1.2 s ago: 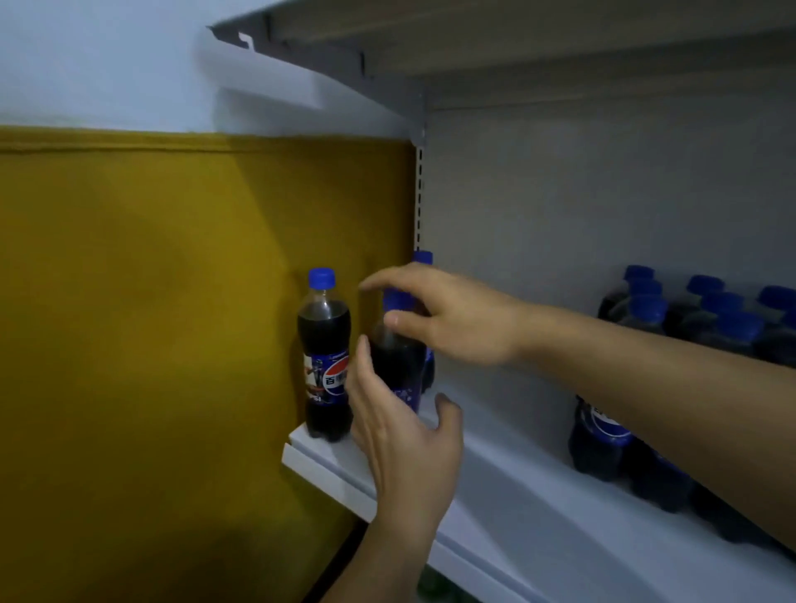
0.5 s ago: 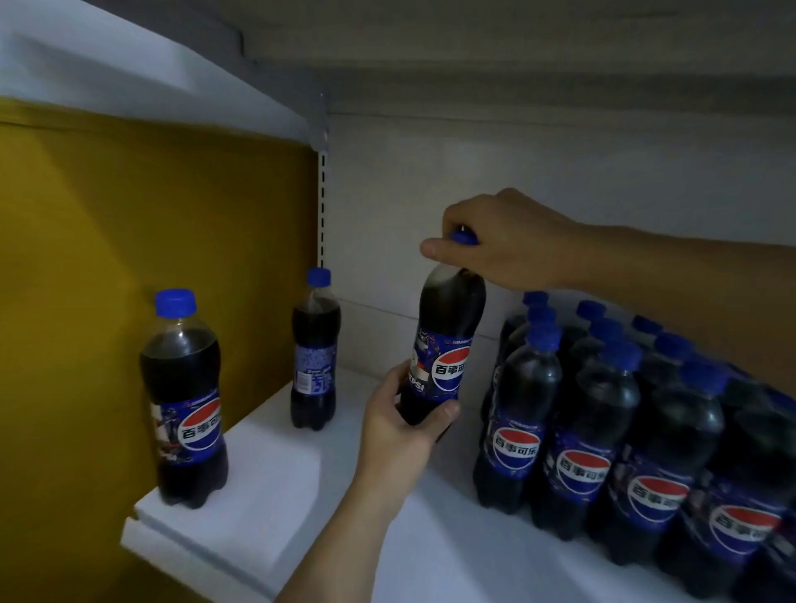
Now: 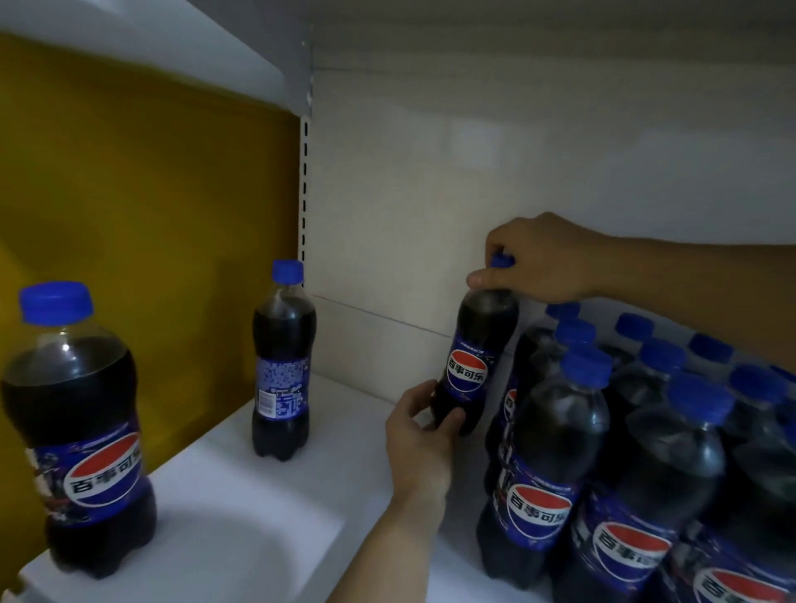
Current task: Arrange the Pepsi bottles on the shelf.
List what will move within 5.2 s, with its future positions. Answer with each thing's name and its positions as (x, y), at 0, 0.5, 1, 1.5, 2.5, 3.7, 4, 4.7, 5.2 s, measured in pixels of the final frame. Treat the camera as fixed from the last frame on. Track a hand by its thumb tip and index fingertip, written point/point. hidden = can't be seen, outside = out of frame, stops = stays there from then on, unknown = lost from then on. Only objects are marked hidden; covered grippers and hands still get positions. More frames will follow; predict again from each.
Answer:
Pepsi bottle with blue cap: (478, 346) (484, 369) (480, 376) (525, 320) stops
Pepsi bottle with blue cap: (284, 362) (284, 362) (284, 362) (285, 357) (458, 350) (511, 343) stops
Pepsi bottle with blue cap: (82, 433) (82, 433) (82, 433) (82, 433) (82, 433) (82, 433) (82, 433) (380, 373) (476, 415)
left hand: (459, 413)/(441, 384) (467, 428)/(460, 401) (432, 398)/(405, 357) (324, 385)/(260, 365) (469, 449)/(435, 383) (408, 435)/(360, 349) (134, 443)/outside (420, 444)/(360, 360) (472, 529)/(455, 440)
right hand: (465, 281)/(497, 279) (471, 313)/(492, 303) (459, 273)/(487, 280) (387, 267)/(389, 251) (450, 253)/(500, 263) (400, 297)/(408, 274) (190, 434)/(223, 353) (342, 280)/(362, 269) (461, 335)/(496, 332)

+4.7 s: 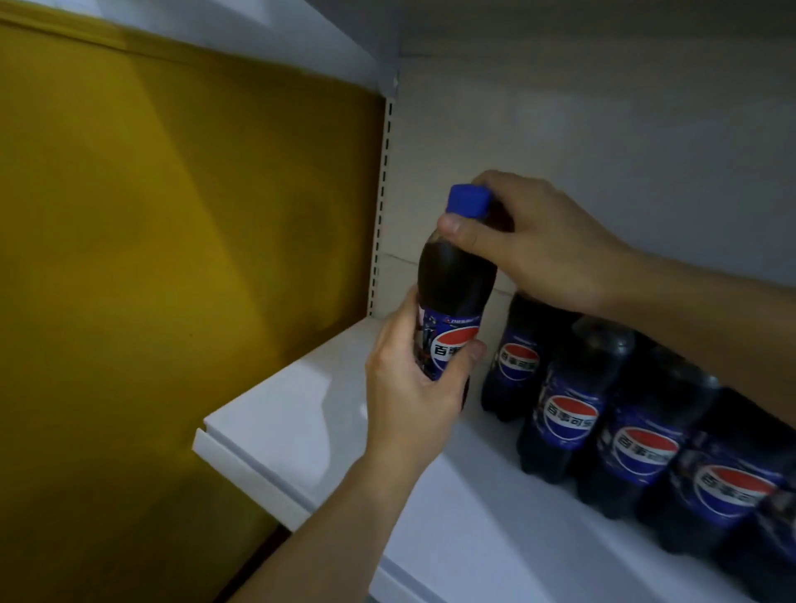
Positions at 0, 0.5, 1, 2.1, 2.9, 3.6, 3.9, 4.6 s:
Pepsi bottle with blue cap: (451, 298) (524, 346) (518, 359) (514, 351) (512, 349) (521, 352) stops
left hand: (480, 348)/(439, 287) (513, 433)/(503, 368) (504, 431)/(500, 366) (529, 455)/(500, 363) (502, 433)/(496, 372) (491, 433)/(463, 389) (511, 460)/(500, 469) (731, 599)/(752, 598)
right hand: (438, 221)/(448, 218) (516, 274)/(544, 277) (519, 282)/(542, 257) (605, 438)/(603, 417) (606, 292)/(616, 268) (564, 501)/(548, 446) (603, 508)/(583, 488) (764, 592)/(738, 578)

